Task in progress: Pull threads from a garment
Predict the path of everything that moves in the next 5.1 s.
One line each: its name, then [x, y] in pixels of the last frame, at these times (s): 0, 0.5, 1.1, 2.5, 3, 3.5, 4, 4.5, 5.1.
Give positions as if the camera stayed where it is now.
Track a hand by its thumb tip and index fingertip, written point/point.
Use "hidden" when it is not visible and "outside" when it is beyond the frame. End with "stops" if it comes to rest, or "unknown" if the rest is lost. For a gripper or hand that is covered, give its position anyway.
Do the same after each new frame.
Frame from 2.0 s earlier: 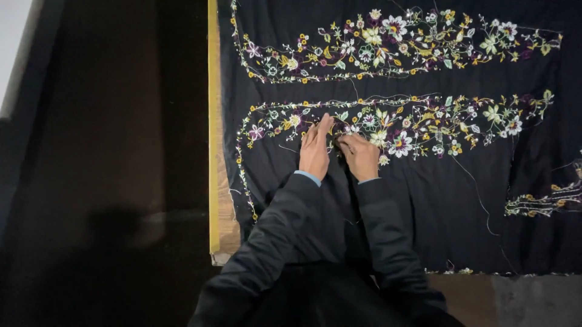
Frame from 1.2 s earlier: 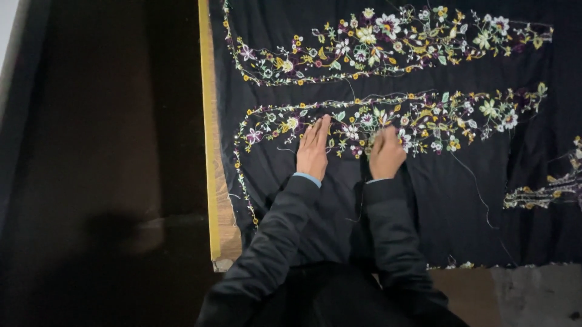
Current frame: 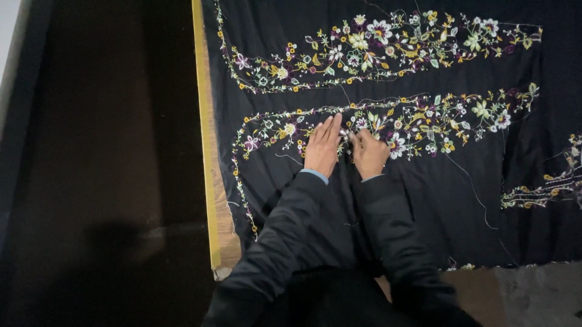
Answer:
left hand: [339, 135]/[339, 115] [337, 136]/[337, 116] [337, 136]/[338, 116] [330, 134]/[332, 114] [331, 134]/[333, 114] [352, 141]/[364, 121] [361, 142]/[363, 120] [362, 143]/[356, 119] [361, 142]/[356, 118]
right hand: [349, 134]/[358, 142] [367, 132]/[371, 138] [351, 144]/[351, 145] [374, 159]/[380, 151] [367, 158]/[367, 160] [374, 146]/[371, 150] [376, 163]/[373, 173] [371, 127]/[378, 125] [374, 128]/[369, 133]

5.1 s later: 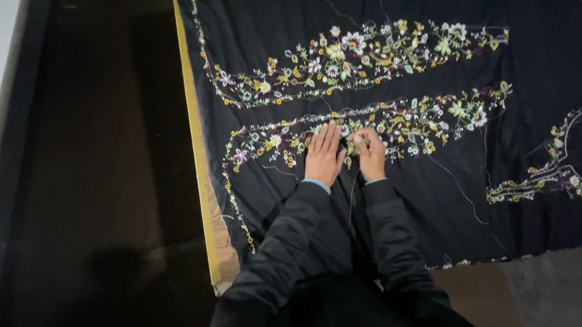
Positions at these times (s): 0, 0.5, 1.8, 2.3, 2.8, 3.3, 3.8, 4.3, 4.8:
left hand: [347, 148]/[340, 125] [346, 145]/[347, 117] [309, 149]/[310, 136] [308, 150]/[309, 136] [330, 152]/[322, 131] stops
right hand: [357, 134]/[353, 139] [356, 133]/[354, 137] [335, 136]/[334, 130] [348, 132]/[348, 130] [344, 139]/[344, 139] [340, 134]/[339, 130] [346, 131]/[348, 137] [346, 130]/[346, 134] [341, 135]/[339, 134]

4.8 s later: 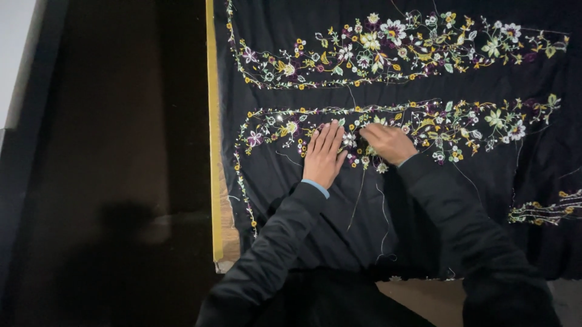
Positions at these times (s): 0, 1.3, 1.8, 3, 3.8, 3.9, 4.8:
black floral embroidered garment fabric: [399, 98] [398, 99] [405, 98] [402, 98] [410, 94] [410, 94] [409, 89]
left hand: [350, 148]/[344, 125] [349, 149]/[345, 126] [352, 148]/[346, 125] [347, 121]/[342, 93] [367, 108]/[359, 82] [368, 105]/[361, 80] [352, 114]/[349, 90]
right hand: [365, 133]/[363, 131] [371, 128]/[375, 131] [395, 120]/[397, 128] [349, 114]/[360, 121] [372, 127]/[380, 139] [371, 128]/[381, 140] [359, 113]/[365, 120]

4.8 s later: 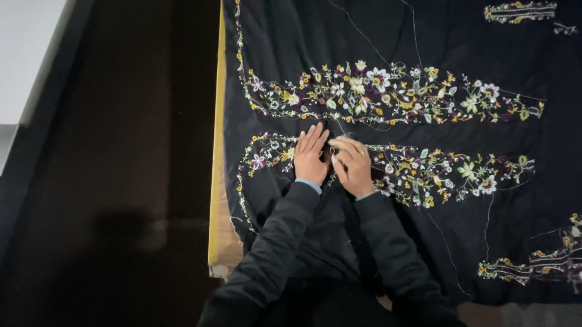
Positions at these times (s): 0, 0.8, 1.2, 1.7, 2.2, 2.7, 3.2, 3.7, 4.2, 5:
black floral embroidered garment fabric: [381, 137] [377, 138] [381, 143] [382, 148] [375, 142] [374, 142] [372, 143] [373, 146] [370, 144] [367, 148]
left hand: [329, 151]/[328, 130] [332, 128]/[330, 113] [339, 119]/[333, 110] [329, 150]/[318, 129] [314, 148]/[305, 128] [306, 153]/[300, 127] [302, 147]/[295, 123] [302, 142]/[290, 121] [300, 142]/[290, 122] [296, 142]/[287, 122]
right hand: [331, 154]/[337, 161] [347, 147]/[349, 158] [356, 181]/[357, 186] [379, 167]/[383, 175] [321, 150]/[320, 144] [312, 154]/[313, 157] [311, 148]/[314, 150] [329, 160]/[332, 148] [312, 156]/[315, 162] [335, 189]/[338, 199]

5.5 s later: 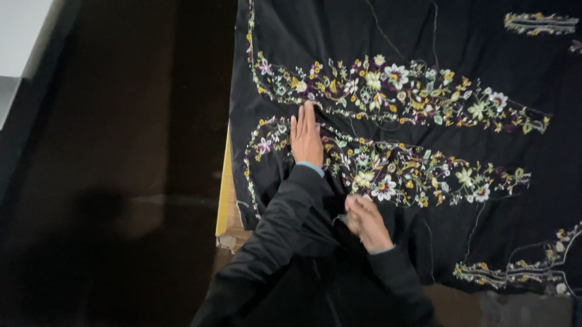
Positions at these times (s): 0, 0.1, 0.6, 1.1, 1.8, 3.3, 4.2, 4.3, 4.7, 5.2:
left hand: [318, 124]/[310, 104] [316, 131]/[300, 111] [290, 141]/[271, 122] [275, 134]/[265, 112] [285, 130]/[290, 105] [290, 119]/[282, 99] [275, 140]/[255, 128] [276, 141]/[254, 126] [278, 144]/[248, 126] [280, 141]/[241, 121]
right hand: [350, 199]/[346, 208] [345, 178]/[339, 182] [299, 140]/[300, 130] [293, 129]/[295, 130] [305, 131]/[318, 133] [327, 140]/[328, 147] [282, 138]/[285, 135] [278, 140]/[281, 136] [276, 139]/[270, 135] [300, 144]/[300, 152]

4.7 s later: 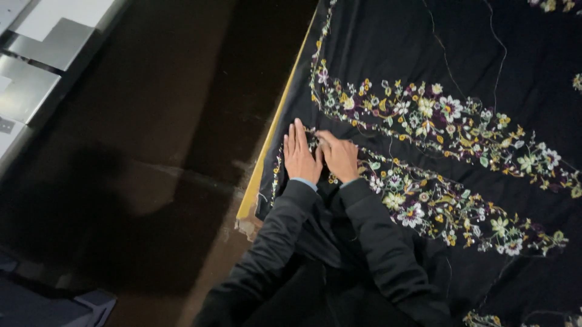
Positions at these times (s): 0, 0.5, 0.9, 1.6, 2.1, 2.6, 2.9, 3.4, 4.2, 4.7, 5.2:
left hand: [322, 147]/[299, 122] [325, 144]/[295, 116] [318, 143]/[285, 118] [309, 146]/[283, 120] [300, 147]/[281, 123] [294, 150]/[280, 126] [293, 148]/[287, 122] [297, 146]/[292, 121] [300, 141]/[296, 120] [329, 153]/[324, 131] [330, 161]/[329, 139]
right hand: [322, 142]/[317, 136] [343, 152]/[340, 159] [326, 136]/[327, 122] [304, 123]/[307, 118] [306, 134]/[309, 124] [306, 154]/[306, 147] [317, 161]/[314, 159] [331, 160]/[328, 166] [373, 157]/[372, 170] [335, 175]/[339, 184] [386, 176]/[396, 176]

